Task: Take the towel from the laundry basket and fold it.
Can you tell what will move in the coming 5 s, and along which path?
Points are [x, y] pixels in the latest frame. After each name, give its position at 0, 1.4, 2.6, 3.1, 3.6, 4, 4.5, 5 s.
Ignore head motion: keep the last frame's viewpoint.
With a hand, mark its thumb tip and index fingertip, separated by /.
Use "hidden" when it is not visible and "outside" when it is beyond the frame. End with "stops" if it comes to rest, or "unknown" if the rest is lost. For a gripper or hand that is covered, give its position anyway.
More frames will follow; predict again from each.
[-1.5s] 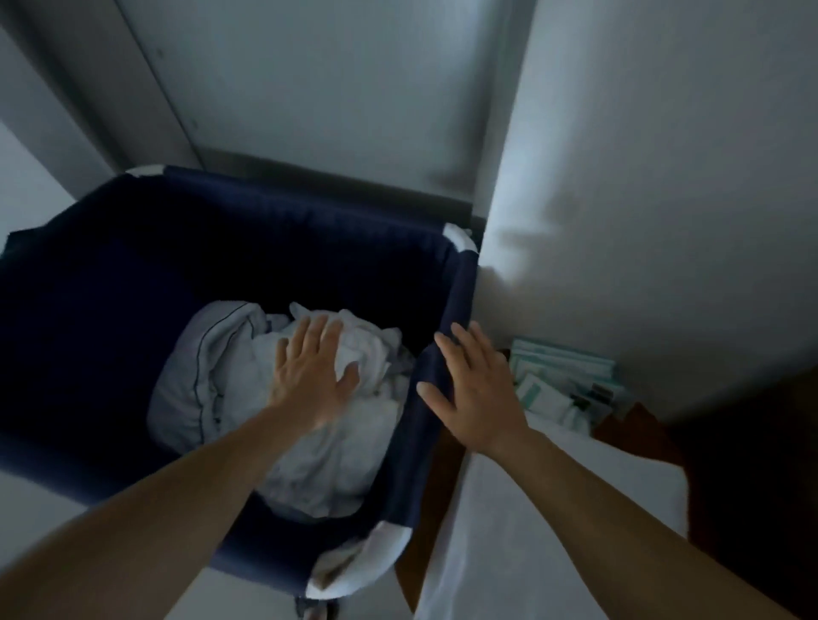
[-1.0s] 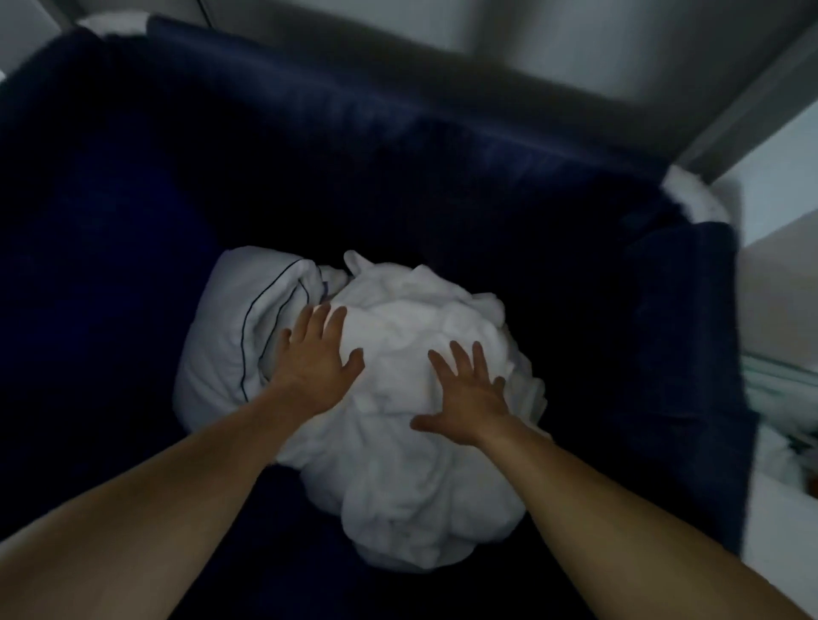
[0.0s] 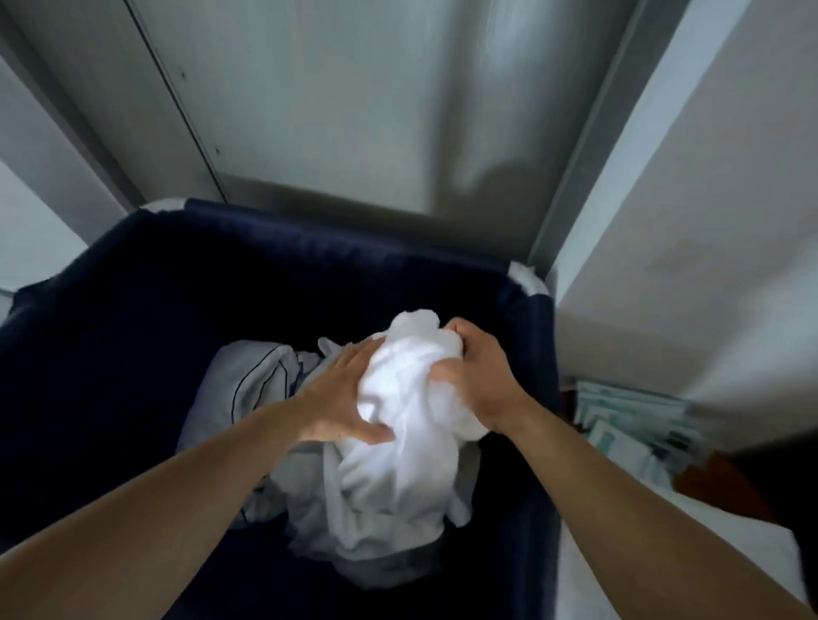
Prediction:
white towel: [403, 428] outside outside outside outside outside outside outside
left hand: [395, 439]/[387, 340] outside outside outside outside outside outside outside
right hand: [428, 370]/[439, 364] outside outside outside outside outside outside unknown

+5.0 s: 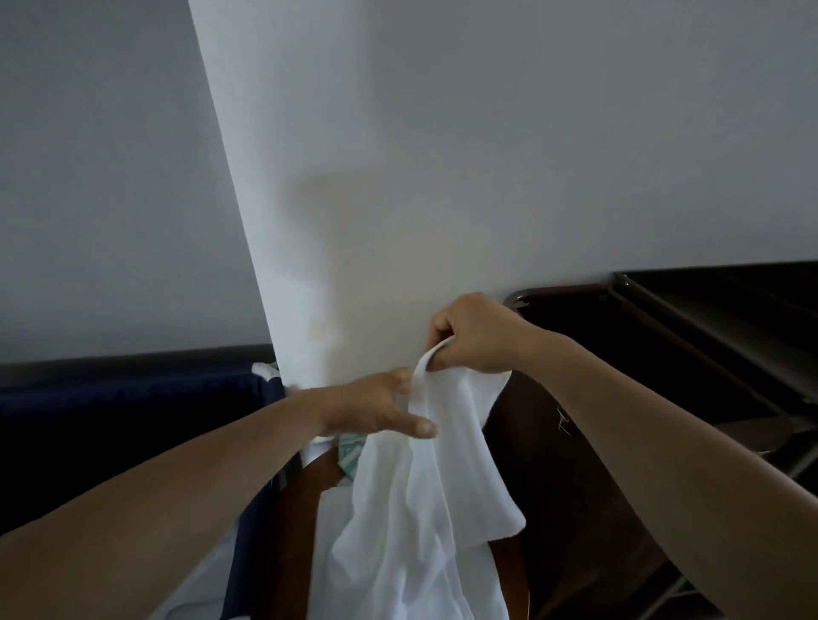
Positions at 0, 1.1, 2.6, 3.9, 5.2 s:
white towel: [428, 492] [419, 426] [443, 438] [396, 426] [390, 396]
left hand: [444, 432]/[447, 410] [391, 323]/[396, 294] [434, 293]/[453, 308] [343, 301]/[344, 311] [306, 193]/[319, 213]
right hand: [425, 362]/[428, 358] [433, 290]/[462, 308] [423, 271]/[454, 295] [432, 317]/[431, 308] [470, 322]/[481, 333]

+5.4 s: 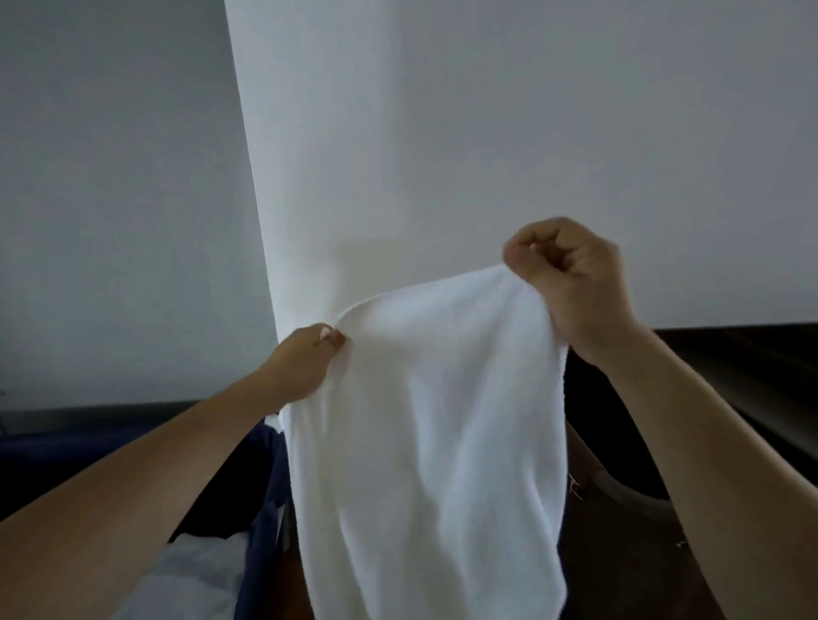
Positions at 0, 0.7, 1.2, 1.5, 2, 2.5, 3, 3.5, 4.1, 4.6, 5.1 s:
white towel: [435, 447] [432, 471] [458, 499] [432, 471] [467, 508] [425, 464] [434, 527] [426, 509] [430, 520] [444, 396] [452, 388]
left hand: [336, 328]/[337, 353] [390, 303]/[395, 324] [424, 374]/[450, 376] [401, 308]/[406, 326] [425, 377]/[436, 364] [371, 325]/[381, 339] [393, 398]/[367, 415] [424, 367]/[423, 393] [449, 397]/[427, 422] [398, 211]/[403, 219] [384, 177]/[390, 204]
right hand: [501, 250]/[511, 256] [455, 418]/[460, 408] [430, 373]/[435, 373] [458, 406]/[463, 397] [469, 395]/[474, 384] [503, 381]/[521, 388] [481, 381]/[482, 368] [449, 391]/[445, 384] [432, 391]/[440, 371] [457, 277]/[465, 295] [437, 261]/[454, 259]

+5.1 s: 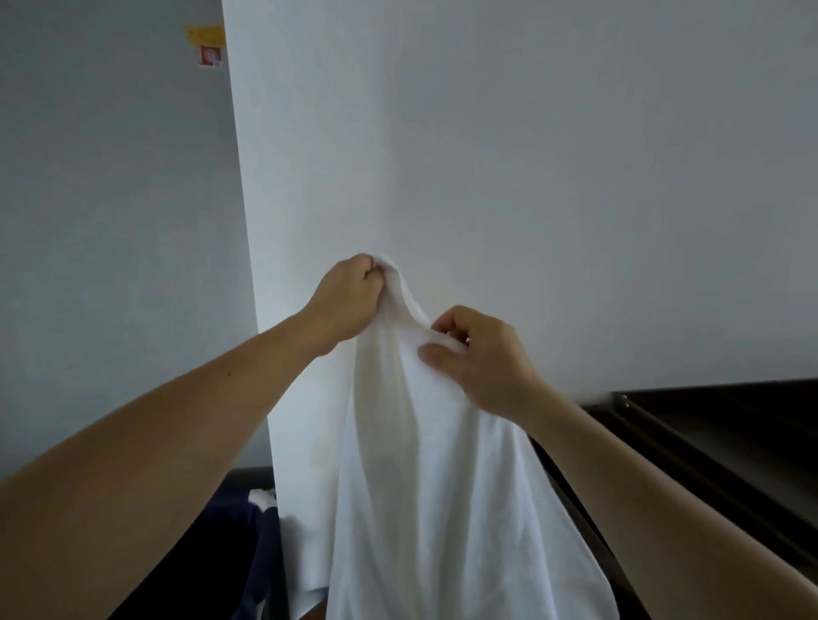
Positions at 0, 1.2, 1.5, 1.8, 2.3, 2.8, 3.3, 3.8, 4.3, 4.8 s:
white towel: [441, 473] [420, 501] [410, 520] [404, 518] [417, 531] [434, 548] [422, 525] [391, 513] [375, 511] [376, 526]
left hand: [372, 264]/[378, 287] [286, 296]/[288, 319] [288, 313]/[294, 337] [301, 302]/[303, 327] [300, 338]/[286, 333] [404, 417]/[441, 416] [402, 369]/[397, 383] [325, 340]/[326, 354] [303, 350]/[303, 368] [369, 337]/[365, 351]
right hand: [422, 343]/[438, 342] [503, 414]/[502, 419] [495, 464]/[505, 471] [517, 482]/[525, 474] [531, 456]/[531, 470] [422, 412]/[421, 417] [459, 412]/[457, 418] [524, 474]/[525, 475] [571, 454]/[572, 465] [449, 551]/[453, 504]

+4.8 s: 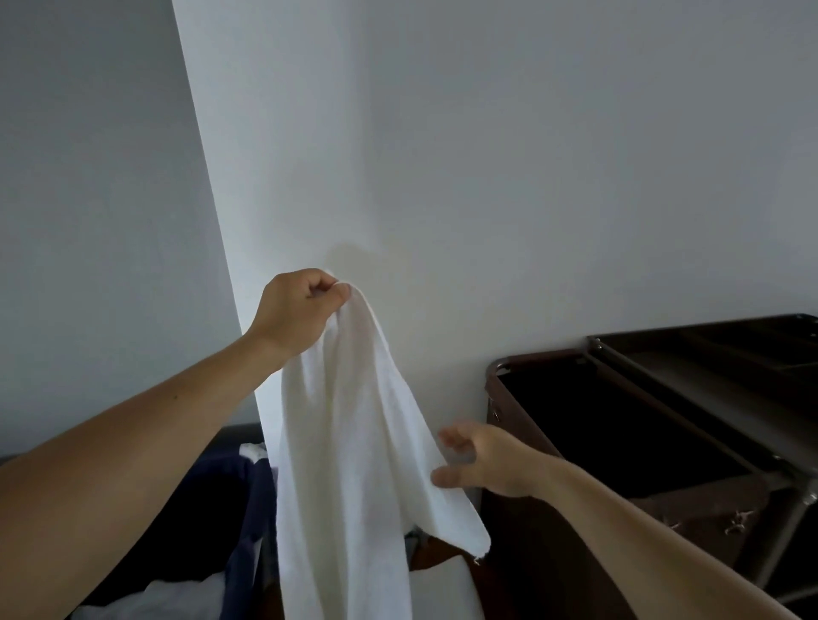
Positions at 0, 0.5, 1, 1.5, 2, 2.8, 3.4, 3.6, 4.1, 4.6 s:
white towel: [358, 460] [364, 460] [370, 460] [401, 472] [432, 500] [427, 520] [400, 426] [390, 406] [360, 417] [358, 418]
left hand: [342, 282]/[339, 297] [343, 284]/[342, 298] [290, 294]/[290, 314] [344, 308]/[352, 274] [413, 341]/[417, 357] [435, 378]/[428, 379] [369, 255]/[379, 238] [361, 209]/[371, 192] [295, 239]/[301, 220] [242, 275]/[245, 260]
right hand: [428, 478]/[433, 438] [410, 472]/[424, 432] [512, 401]/[516, 417] [467, 341]/[479, 351] [418, 350]/[427, 379] [441, 380]/[430, 387] [427, 406]/[421, 349] [421, 377]/[414, 330] [470, 444]/[465, 421] [482, 351]/[485, 343]

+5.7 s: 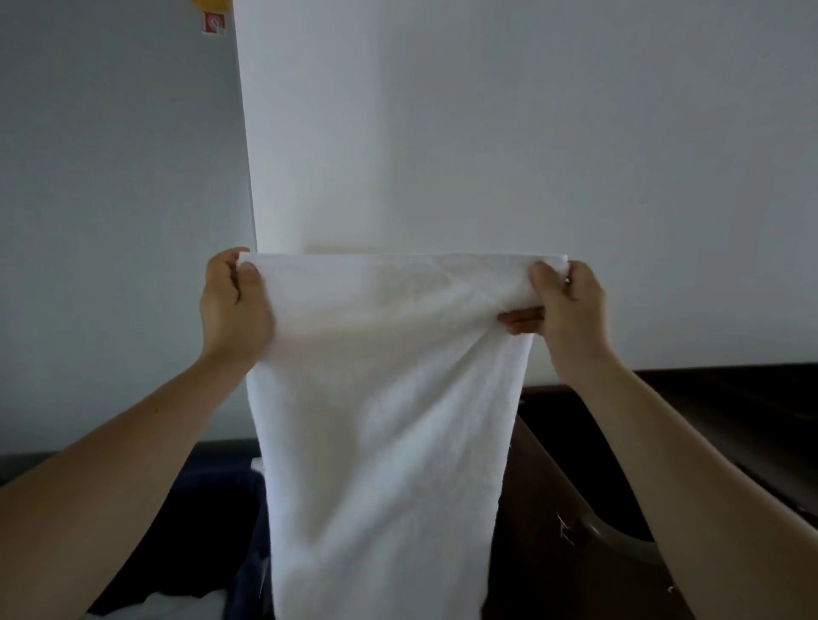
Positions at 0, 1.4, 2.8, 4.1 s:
white towel: [390, 422] [365, 448] [401, 548] outside
left hand: [241, 265]/[241, 251] [237, 261]/[226, 277] [227, 381]/[222, 381] outside
right hand: [533, 271]/[533, 285] [515, 281]/[525, 283] [530, 393]/[535, 388] outside

